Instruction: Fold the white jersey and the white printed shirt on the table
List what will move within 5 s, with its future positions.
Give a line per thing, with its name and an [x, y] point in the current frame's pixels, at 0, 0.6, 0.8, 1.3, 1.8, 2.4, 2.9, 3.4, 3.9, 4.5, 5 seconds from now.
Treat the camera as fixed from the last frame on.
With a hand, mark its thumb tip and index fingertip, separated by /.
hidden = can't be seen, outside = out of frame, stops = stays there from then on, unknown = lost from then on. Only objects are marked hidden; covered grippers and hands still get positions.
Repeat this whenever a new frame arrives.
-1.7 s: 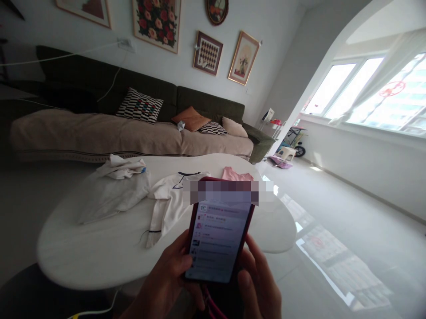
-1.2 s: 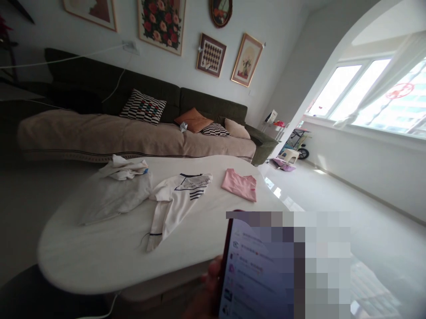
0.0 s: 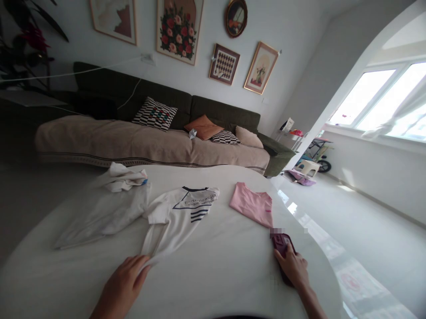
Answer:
smartphone in a purple case with strap: [285, 253] [288, 261] stops
white number 7 jersey with navy trim: [178, 217] [186, 219] [198, 220] [208, 224] [166, 260] [207, 190] [200, 247] stops
left hand: [150, 265]/[153, 259] [189, 194]/[192, 187] [214, 169]/[221, 159] [119, 78]/[134, 66] [56, 56]/[78, 61] [133, 197]/[140, 182] [158, 259]/[164, 249] [175, 244]/[178, 226] [177, 249]/[183, 230] stops
right hand: [278, 249]/[289, 244] [236, 244]/[241, 223] [187, 239]/[203, 209] [292, 237]/[298, 254] [403, 235]/[402, 247] [292, 239]/[285, 223] [234, 272]/[227, 261] [208, 255]/[214, 239] [184, 206]/[186, 198] [189, 191]/[195, 187] [154, 203]/[157, 196]

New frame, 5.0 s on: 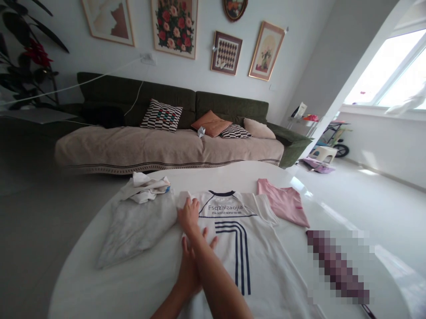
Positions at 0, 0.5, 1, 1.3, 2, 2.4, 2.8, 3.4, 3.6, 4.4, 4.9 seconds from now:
white number 7 jersey with navy trim: [233, 251] [234, 255] [232, 251] [246, 258] [243, 256] [245, 256] [240, 257] [238, 256] [231, 257] [229, 261] [227, 252]
left hand: [214, 259]/[217, 237] [201, 279]/[206, 254] [179, 306]/[177, 283] [206, 307]/[209, 281] outside/[240, 306] outside/[245, 316] outside [218, 201]/[224, 207] [218, 201]/[222, 208] [223, 201]/[220, 199] [240, 211]/[236, 200]
right hand: [182, 210]/[184, 203] [187, 205]/[184, 203] [173, 207]/[177, 206] [204, 193]/[205, 192] [222, 199]/[224, 195] [201, 213]/[204, 201] [274, 215]/[278, 213] [243, 206]/[240, 200] [228, 244]/[226, 223] outside [250, 275]/[245, 251]

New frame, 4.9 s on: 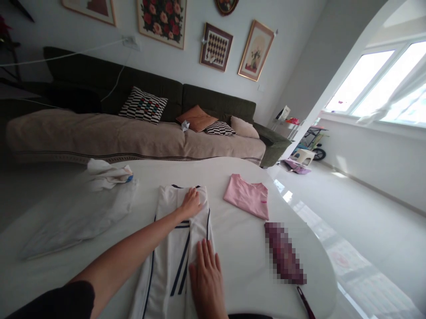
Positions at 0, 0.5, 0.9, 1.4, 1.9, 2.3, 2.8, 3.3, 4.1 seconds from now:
white number 7 jersey with navy trim: [181, 248] [181, 248] [182, 236] [183, 237] [184, 246] [184, 246] [186, 243] [178, 258] [184, 241]
left hand: [203, 204]/[201, 194] [185, 204]/[184, 194] [183, 205]/[182, 193] [183, 205]/[183, 193] [184, 205]/[183, 194] [185, 204]/[185, 190] outside/[159, 310] [114, 295]/[132, 271] [161, 212]/[161, 210]
right hand: [195, 265]/[196, 242] [208, 236]/[206, 225] [203, 188]/[198, 184] [207, 186]/[206, 186] [191, 204]/[196, 193] [200, 291]/[206, 257] outside/[201, 298] [213, 303]/[205, 285] [202, 213]/[206, 209]

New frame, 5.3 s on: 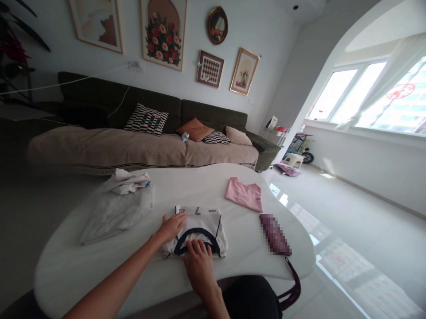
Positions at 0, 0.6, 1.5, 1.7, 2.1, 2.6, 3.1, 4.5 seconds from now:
white number 7 jersey with navy trim: [198, 230] [202, 240] [203, 248] [206, 249] [231, 220] [244, 193] [233, 203] [239, 199]
left hand: [184, 220]/[190, 217] [194, 232]/[199, 223] [186, 245]/[182, 238] [196, 240]/[194, 242] [222, 204]/[222, 200] [235, 195]/[233, 192] [224, 218]/[226, 209] [227, 188]/[228, 191]
right hand: [190, 254]/[188, 241] [219, 237]/[217, 226] [231, 248]/[233, 248] [233, 242]/[233, 244] [252, 215]/[252, 213] [249, 206]/[249, 197] [243, 216]/[241, 208] [250, 195]/[250, 197]

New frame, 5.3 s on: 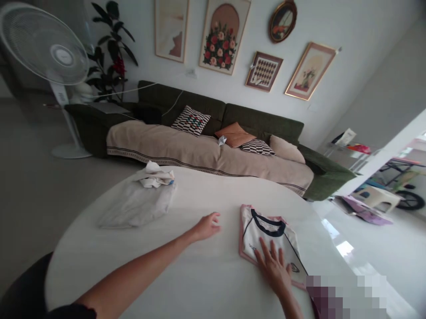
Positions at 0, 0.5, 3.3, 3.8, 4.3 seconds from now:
white T-shirt with colorful print: [156, 175] [160, 171] [189, 227] [192, 237] [185, 251]
left hand: [218, 226]/[219, 215] [168, 169]/[168, 166] unknown

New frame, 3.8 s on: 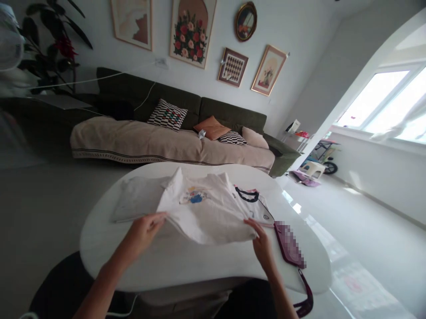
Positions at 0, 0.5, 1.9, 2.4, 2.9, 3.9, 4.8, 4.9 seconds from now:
white T-shirt with colorful print: [203, 208] [196, 221] [230, 253] [212, 177] [194, 231] [196, 220] [200, 211] [200, 212]
left hand: [161, 224]/[165, 220] [192, 238]/[194, 226] [158, 176]/[149, 183] unknown
right hand: [255, 238]/[246, 223] [217, 245]/[219, 232] [292, 231]/[287, 231] [274, 203]/[270, 193] [237, 263]/[230, 255] [201, 251]/[202, 235] [236, 191]/[231, 189] [238, 191]/[233, 189]

